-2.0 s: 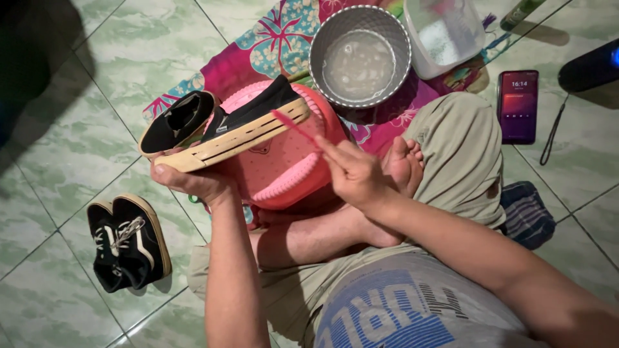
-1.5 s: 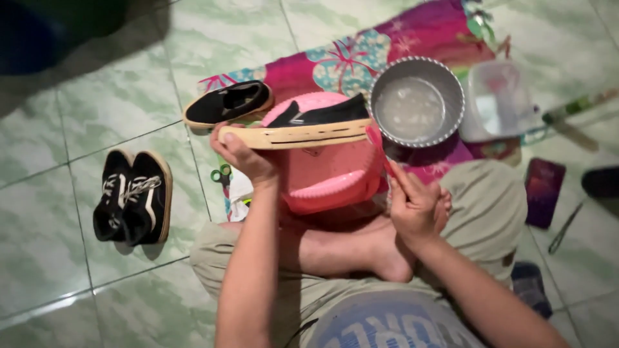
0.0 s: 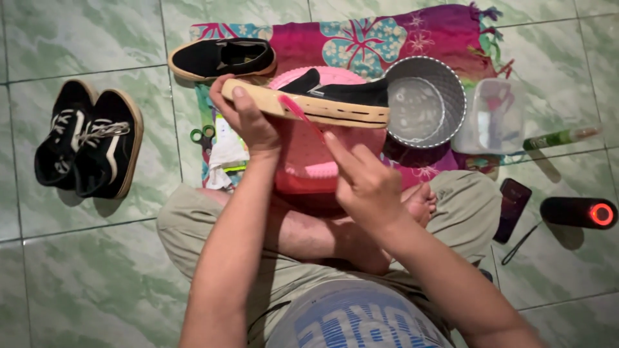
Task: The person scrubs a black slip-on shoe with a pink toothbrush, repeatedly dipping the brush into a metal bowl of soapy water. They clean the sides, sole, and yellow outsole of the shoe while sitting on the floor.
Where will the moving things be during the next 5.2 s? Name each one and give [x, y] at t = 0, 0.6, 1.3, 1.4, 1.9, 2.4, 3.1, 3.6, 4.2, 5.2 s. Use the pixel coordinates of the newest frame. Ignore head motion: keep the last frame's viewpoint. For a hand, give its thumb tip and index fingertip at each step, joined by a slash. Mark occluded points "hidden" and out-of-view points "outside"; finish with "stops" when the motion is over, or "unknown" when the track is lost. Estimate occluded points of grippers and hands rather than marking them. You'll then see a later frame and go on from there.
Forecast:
pink toothbrush: [308, 122] [431, 118] [447, 109] [455, 110] [446, 121] [431, 147] [358, 117] [347, 121] [320, 131] [394, 133]
left hand: [236, 91]/[226, 79] [229, 91]/[224, 79] [232, 85]/[229, 75] [233, 83]/[231, 72] [231, 89]/[228, 79] [230, 89]/[225, 77] [237, 86]/[230, 77] [238, 88]/[232, 77] [239, 85]/[232, 77] [241, 82]/[238, 71]
right hand: [350, 163]/[326, 141] [437, 133]/[431, 124] [454, 135]/[456, 121] [456, 141]/[460, 127] [448, 152]/[451, 137] [438, 166]/[436, 156] [382, 169]/[372, 148] [370, 172]/[364, 142] [345, 176]/[335, 156] [401, 168]/[403, 150]

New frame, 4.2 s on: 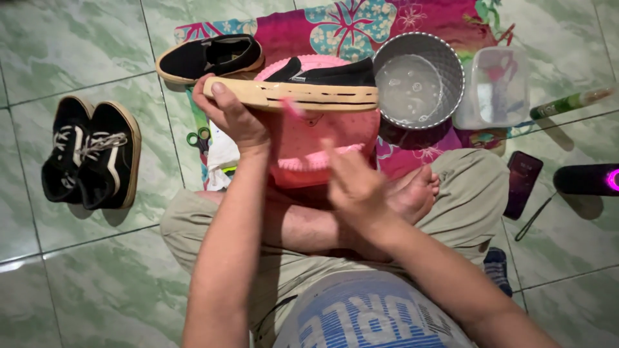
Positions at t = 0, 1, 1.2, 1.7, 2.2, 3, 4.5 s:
pink toothbrush: [308, 123] [385, 118] [355, 116] [378, 121] [380, 115] [382, 121] [266, 100]
left hand: [219, 84]/[213, 77] [217, 81]/[215, 70] [216, 82]/[215, 71] [211, 83]/[216, 74] [207, 80]/[210, 70] [205, 91]/[204, 81] [212, 92]/[216, 77]
right hand: [338, 167]/[325, 147] [396, 153]/[396, 134] [371, 149]/[370, 132] [383, 153]/[385, 134] [382, 153]/[387, 134] [390, 155]/[392, 134] [305, 152]/[286, 112]

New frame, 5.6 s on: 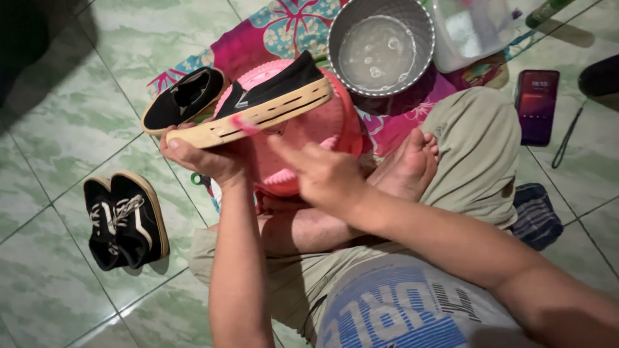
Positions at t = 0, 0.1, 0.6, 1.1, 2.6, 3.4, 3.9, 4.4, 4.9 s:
black slip-on shoe: [254, 107] [255, 105] [256, 107] [254, 108] [272, 129] [276, 131] [276, 122] stops
pink toothbrush: [256, 131] [248, 132] [347, 97] [341, 100] [397, 53] [336, 85] [292, 115] [282, 117] [284, 112]
left hand: [169, 144]/[168, 130] [169, 142]/[170, 129] [169, 143]/[169, 132] [164, 136]/[166, 123] [284, 146]/[247, 111] [277, 143]/[266, 116] [269, 140]/[259, 118] [265, 137]/[253, 117] [265, 137]/[260, 118]
right hand: [315, 163]/[286, 158] [300, 161]/[266, 136] [367, 126]/[358, 103] [356, 132]/[349, 109] [412, 68]/[414, 69] [359, 105]/[350, 98] [319, 112]/[314, 106] [309, 112]/[307, 110] [310, 112]/[308, 108]

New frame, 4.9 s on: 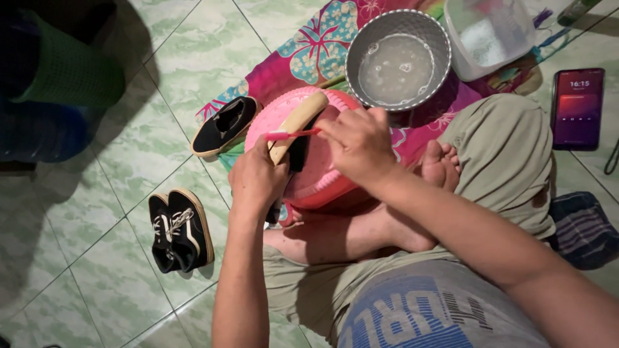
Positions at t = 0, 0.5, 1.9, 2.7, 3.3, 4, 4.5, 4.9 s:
black slip-on shoe: [292, 141] [288, 145] [288, 144] [295, 146] [290, 143] [286, 147] [283, 133] [282, 132]
pink toothbrush: [296, 133] [342, 103] [325, 105] [298, 135] [327, 107] [350, 102] [366, 116] [328, 91]
left hand: [283, 156]/[279, 139] [283, 157]/[273, 138] [283, 155]/[272, 140] [285, 154]/[276, 144] [285, 156]/[275, 137] [286, 155]/[278, 138] [312, 159]/[255, 112] [303, 159]/[263, 116]
right hand: [319, 132]/[317, 128] [356, 112]/[352, 107] [344, 109]/[338, 103] [322, 131]/[321, 132] [346, 115]/[342, 111] [368, 111]/[363, 105] [384, 136]/[375, 118] [352, 106]/[336, 95]

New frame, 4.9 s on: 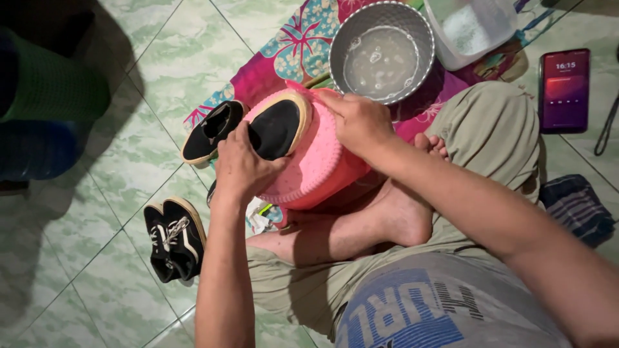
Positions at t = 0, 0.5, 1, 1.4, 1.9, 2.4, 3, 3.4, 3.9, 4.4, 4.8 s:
black slip-on shoe: [266, 137] [268, 146] [262, 150] [265, 153] [267, 151] [258, 156] [261, 154] [269, 151] [276, 155] stops
pink toothbrush: [309, 93] [327, 107] [307, 95] [294, 95] [300, 90] [281, 113] [288, 149] [289, 142] [304, 115] [308, 90] [306, 104]
left hand: [289, 163]/[246, 122] [277, 163]/[260, 131] [283, 165]/[263, 122] [280, 160]/[272, 136] [283, 161]/[270, 135] [284, 156]/[270, 152] [285, 156]/[271, 151] [286, 159]/[275, 146] [293, 168]/[277, 138] [291, 167]/[275, 134] [291, 162]/[274, 130]
right hand: [335, 106]/[317, 95] [350, 134]/[339, 118] [337, 123]/[321, 107] [330, 124]/[305, 104] [333, 122]/[311, 102] [311, 145]/[290, 124] [320, 179]/[298, 164] [329, 170]/[301, 159] [344, 143]/[315, 127] [337, 117]/[313, 99] [337, 128]/[317, 112]

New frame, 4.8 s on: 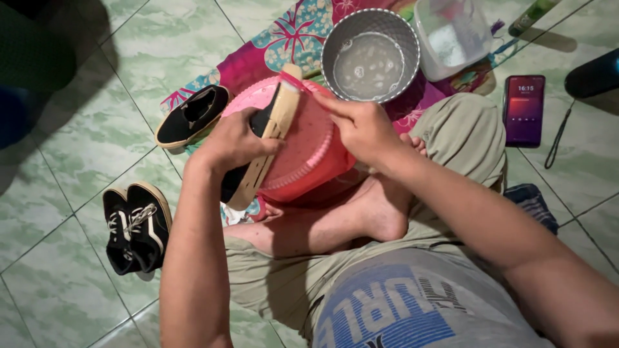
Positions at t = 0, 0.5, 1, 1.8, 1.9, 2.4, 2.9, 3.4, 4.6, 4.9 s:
black slip-on shoe: [266, 135] [275, 135] [285, 143] [284, 143] [283, 144] [281, 138] [277, 140] [273, 137] [268, 136] [266, 140]
pink toothbrush: [305, 88] [332, 94] [335, 103] [342, 109] [348, 129] [316, 152] [321, 119] [305, 139] [381, 58] [377, 69]
left hand: [283, 146]/[266, 115] [288, 158]/[269, 118] [291, 174]/[274, 118] [300, 173]/[274, 120] [300, 173]/[274, 121] [299, 168]/[272, 121] [297, 165]/[277, 122] [290, 156]/[278, 120] [281, 151]/[274, 114] [281, 148]/[275, 120]
right hand: [332, 116]/[314, 97] [354, 108]/[339, 93] [356, 121]/[342, 103] [370, 140]/[347, 120] [381, 159]/[359, 141] [353, 180]/[316, 158] [363, 144]/[330, 125] [345, 161]/[317, 147] [394, 74]/[391, 72] [391, 86]/[379, 80]

